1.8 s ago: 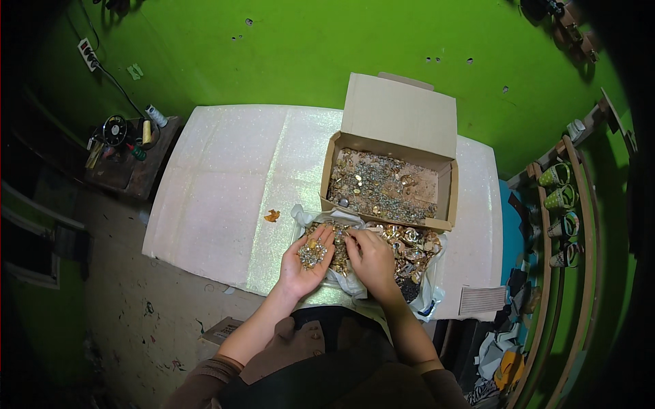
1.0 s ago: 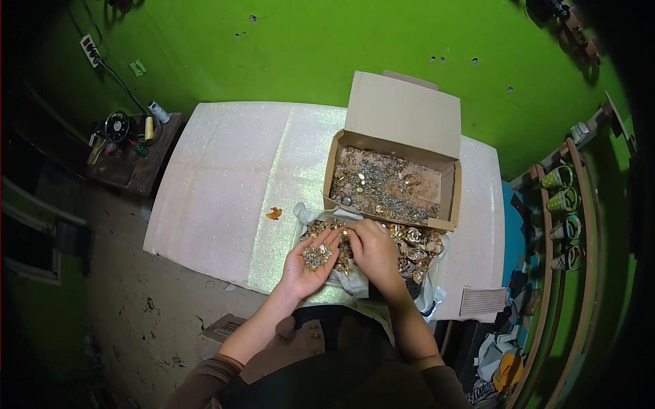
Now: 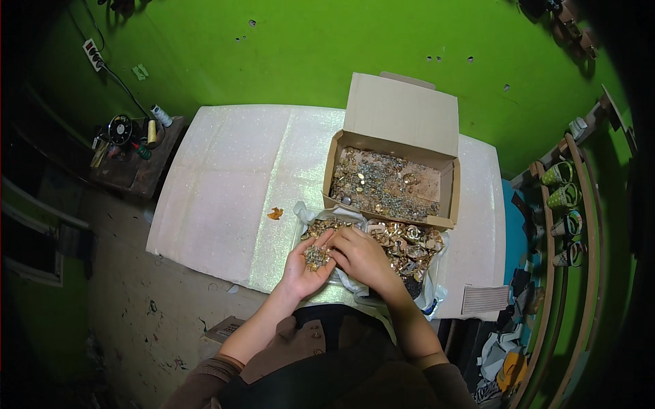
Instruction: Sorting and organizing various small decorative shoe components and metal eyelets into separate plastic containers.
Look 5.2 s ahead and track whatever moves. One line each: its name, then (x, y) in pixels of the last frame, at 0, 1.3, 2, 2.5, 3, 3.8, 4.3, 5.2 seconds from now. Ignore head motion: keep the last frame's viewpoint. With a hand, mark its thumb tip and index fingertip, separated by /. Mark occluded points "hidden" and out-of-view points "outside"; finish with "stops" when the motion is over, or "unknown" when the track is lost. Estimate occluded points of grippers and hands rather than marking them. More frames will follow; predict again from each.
handful of small metal eyelets: (317, 257) (312, 249) (325, 248) (326, 246) (333, 245) (312, 243) (332, 243) hidden
left hand: (312, 239)/(331, 229) (305, 232)/(321, 220) (313, 230)/(331, 220) (308, 224)/(331, 218) (312, 221)/(335, 218) (298, 216)/(321, 211) (300, 216)/(321, 212) (301, 214)/(318, 206)
right hand: (333, 254)/(333, 245) (348, 236)/(350, 221) (347, 231)/(334, 226) (346, 230)/(333, 225) (344, 229)/(333, 228) (352, 220)/(341, 216) (333, 230)/(325, 227) (339, 248)/(330, 239)

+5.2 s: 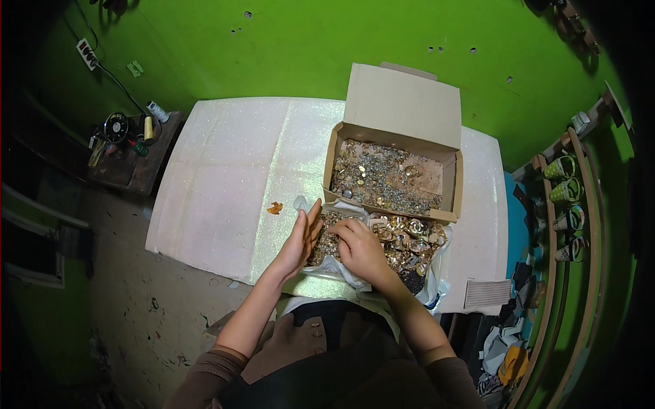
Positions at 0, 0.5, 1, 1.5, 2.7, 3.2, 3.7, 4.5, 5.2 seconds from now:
left hand: (301, 209)/(319, 200) (325, 265)/(319, 258) (321, 252)/(318, 249) (317, 245)/(315, 243) stops
right hand: (340, 243)/(331, 233) (348, 262)/(350, 253) (338, 272)/(337, 270) (333, 273)/(336, 272) (341, 245)/(334, 240) (336, 275)/(337, 273) stops

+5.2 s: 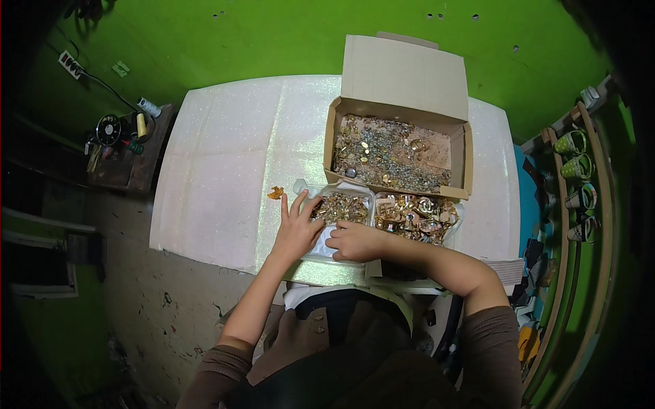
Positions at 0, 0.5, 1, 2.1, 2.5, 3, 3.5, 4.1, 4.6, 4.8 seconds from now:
right hand: (343, 259)/(345, 257) (342, 259)/(344, 257) (342, 258)/(343, 257) (344, 258)/(346, 256) (338, 257)/(341, 255) (334, 255)/(336, 254) (334, 251)/(332, 248) (338, 257)/(337, 254) stops

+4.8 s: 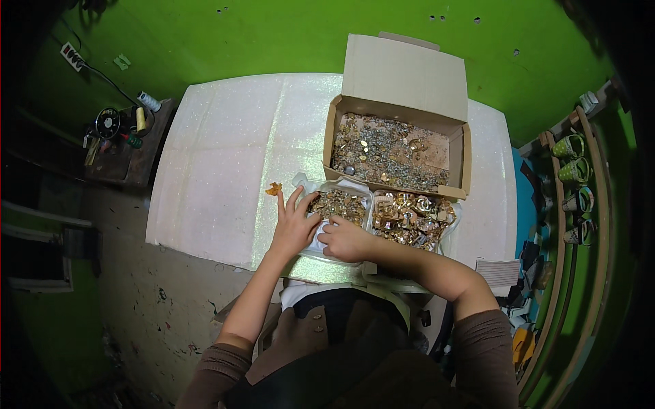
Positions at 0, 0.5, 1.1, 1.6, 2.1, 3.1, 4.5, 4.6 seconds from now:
white-lined plastic container of small gold pieces: (338, 216) (336, 217) (333, 221) (333, 222) (335, 223) (330, 228) (319, 245) (318, 246)
left hand: (317, 224)/(316, 221) (318, 224)/(316, 220) (316, 257)/(308, 253) (306, 264)/(301, 261) (306, 264)/(300, 263) (283, 269)/(289, 264) (294, 280)/(292, 265) (294, 276)/(295, 259)
right hand: (332, 254)/(334, 253) (338, 226)/(336, 221) (349, 260)/(347, 248) (354, 264)/(350, 261) (352, 269)/(351, 263) (362, 283)/(361, 278) (335, 271)/(337, 267) (334, 264)/(335, 257)

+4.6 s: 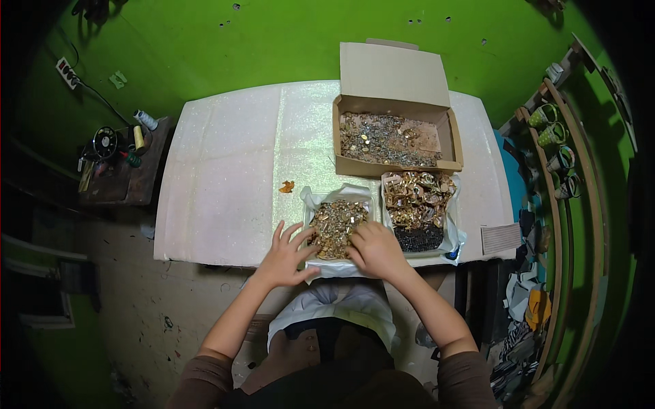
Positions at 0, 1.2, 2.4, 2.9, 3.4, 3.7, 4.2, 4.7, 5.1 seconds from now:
white-lined plastic container of small gold pieces: (339, 230) (342, 213) stops
left hand: (318, 266)/(315, 250) (311, 192)/(316, 170) (405, 194)/(393, 179) (389, 154)/(384, 143) (391, 152)/(384, 143) (388, 150)/(383, 143) (385, 150)/(381, 144) (360, 129)/(363, 132) (369, 135)/(368, 138)
right hand: (355, 247)/(356, 240) (377, 195)/(378, 182) (414, 150)/(405, 146) (417, 173)/(392, 163) (413, 163)/(397, 165) (411, 166)/(392, 165) (414, 187)/(384, 172) (408, 186)/(375, 163) (401, 183)/(381, 168)

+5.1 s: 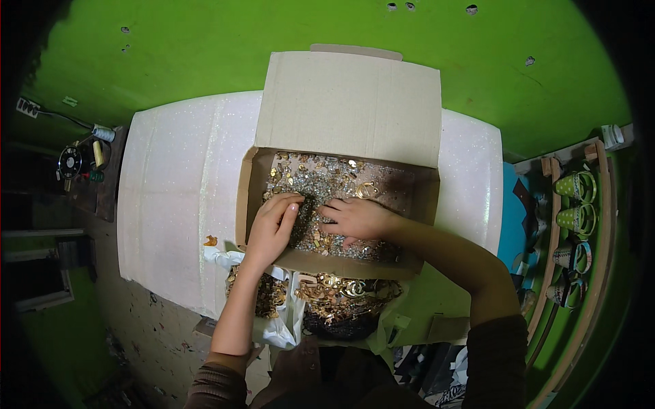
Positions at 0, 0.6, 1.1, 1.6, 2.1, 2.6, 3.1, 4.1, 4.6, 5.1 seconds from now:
handful of gold ornaments and eyelets: hidden (346, 212) (314, 248) (275, 293) (223, 289) (217, 280) (234, 283) (228, 287) (240, 295) (243, 296)
left hand: (294, 204)/(299, 200) (284, 197)/(308, 191) (305, 222)/(326, 220) (261, 273)/(282, 257) (209, 273)/(223, 255) (204, 263)/(218, 246) (224, 266)/(245, 252) (222, 271)/(242, 260) (239, 279)/(262, 271) (235, 277)/(257, 271)
right hand: (347, 247)/(323, 227) (340, 231)/(335, 220) (325, 258)/(309, 246) (288, 326)/(288, 315) (240, 303)/(243, 299) (242, 273)/(232, 256) (234, 299)/(238, 291) (284, 299)/(284, 280) (241, 303)/(244, 293) (251, 302)/(252, 294)

